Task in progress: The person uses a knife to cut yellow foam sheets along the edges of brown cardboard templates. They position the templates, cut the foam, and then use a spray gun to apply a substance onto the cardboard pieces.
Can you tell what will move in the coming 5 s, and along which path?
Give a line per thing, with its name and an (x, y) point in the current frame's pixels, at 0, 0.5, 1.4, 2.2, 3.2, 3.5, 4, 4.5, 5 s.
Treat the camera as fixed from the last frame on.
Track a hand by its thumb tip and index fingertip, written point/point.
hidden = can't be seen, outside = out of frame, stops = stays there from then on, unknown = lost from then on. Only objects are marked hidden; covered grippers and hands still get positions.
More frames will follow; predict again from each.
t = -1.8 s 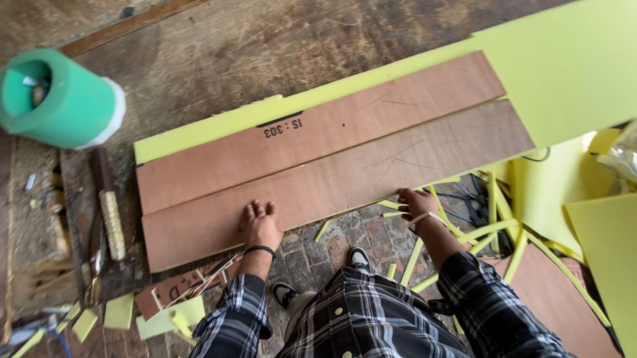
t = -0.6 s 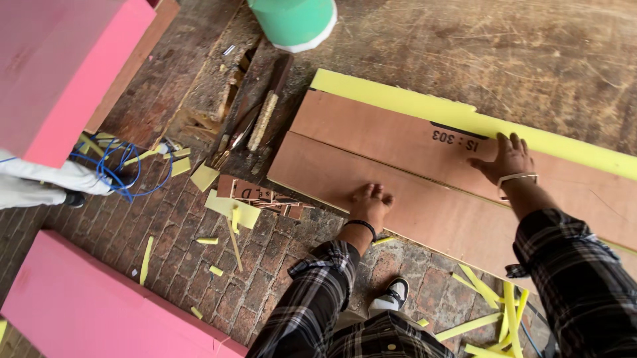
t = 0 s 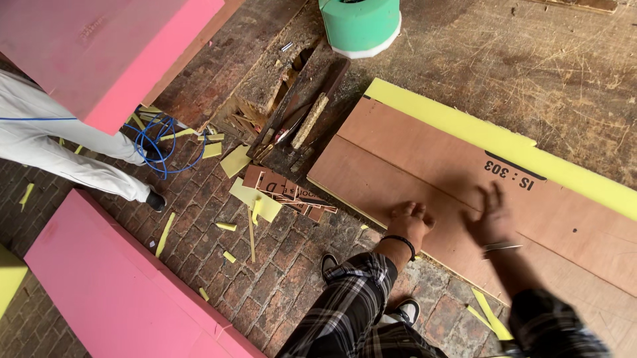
metal spray gun with cup: hidden hidden hidden (172, 89) (320, 116) (388, 141) (409, 108) (451, 153) (569, 234)
round metal spray cup lid: hidden hidden hidden (162, 50) (318, 88) (408, 104) (437, 67) (486, 119) outside
blue air hose: (159, 146) (159, 146) (159, 146) (159, 146) (159, 146) (186, 190) (230, 192) (258, 182) (256, 222)
left hand: (421, 230)/(431, 218) (333, 215)/(331, 200) (280, 156)/(296, 157) (229, 157)/(199, 146) (344, 137)/(322, 107) (370, 183)/(367, 136) (309, 256)/(311, 254) (317, 264)/(333, 253) (397, 213)/(387, 174)
right hand: (462, 217)/(480, 191) (401, 244)/(418, 211) (393, 239)/(410, 214) (394, 239)/(406, 220) (300, 187)/(342, 168) (370, 176)/(395, 165) (377, 149)/(390, 144) (416, 188)/(429, 182) (491, 251)/(515, 241)

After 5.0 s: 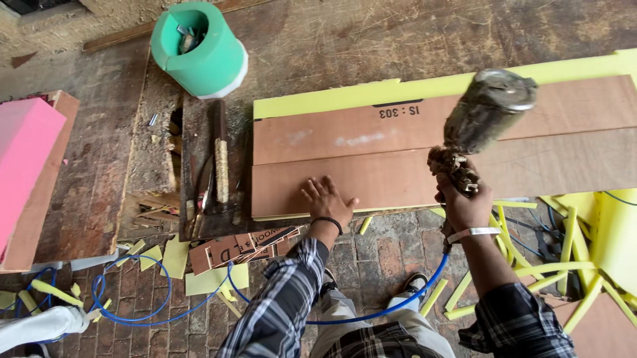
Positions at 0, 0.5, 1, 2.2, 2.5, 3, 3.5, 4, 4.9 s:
metal spray gun with cup: (473, 129) (516, 120) (602, 105) outside outside outside outside (488, 131) (361, 157)
round metal spray cup lid: (505, 88) (557, 72) outside outside outside outside outside (518, 88) (361, 115)
blue air hose: (244, 296) (303, 293) (359, 266) (524, 220) (547, 232) (441, 238) (399, 239) (310, 255) (280, 258)
left hand: (356, 199)/(328, 175) (393, 219)/(376, 189) (425, 195)/(393, 164) (452, 195)/(412, 156) (449, 195)/(410, 155) (463, 273)/(470, 255) (394, 244)/(382, 233) (320, 261)/(313, 249) (295, 263)/(290, 256)
right hand: (438, 176)/(446, 159) (485, 165)/(492, 145) (541, 153)/(548, 137) outside outside outside outside (461, 178)/(463, 158) (369, 201)/(371, 179)

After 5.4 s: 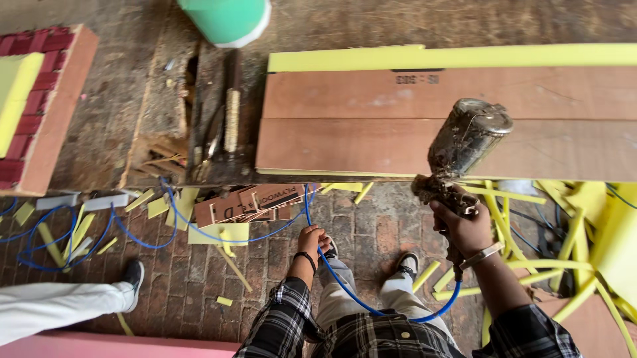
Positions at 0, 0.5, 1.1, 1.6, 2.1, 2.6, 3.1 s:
metal spray gun with cup: (456, 157) (551, 173) (488, 187) (459, 183) (518, 224) (569, 255) outside
round metal spray cup lid: (483, 115) (596, 135) (531, 150) (489, 131) (446, 119) (431, 136) (444, 122)
blue air hose: (310, 221) (360, 211) (367, 215) (348, 192) (383, 235) (406, 249) (440, 270)
left hand: (322, 230)/(317, 224) (441, 201)/(435, 176) (484, 191)/(518, 121) (462, 171)/(472, 123) (425, 102)/(450, 131) (401, 140)/(418, 154) (478, 214)/(476, 206)
right hand: (435, 202)/(442, 185) (523, 218)/(535, 196) (476, 229)/(483, 203) (454, 223)/(467, 200) (487, 253)/(509, 239) (521, 275)/(538, 268) (576, 335)/(603, 356)

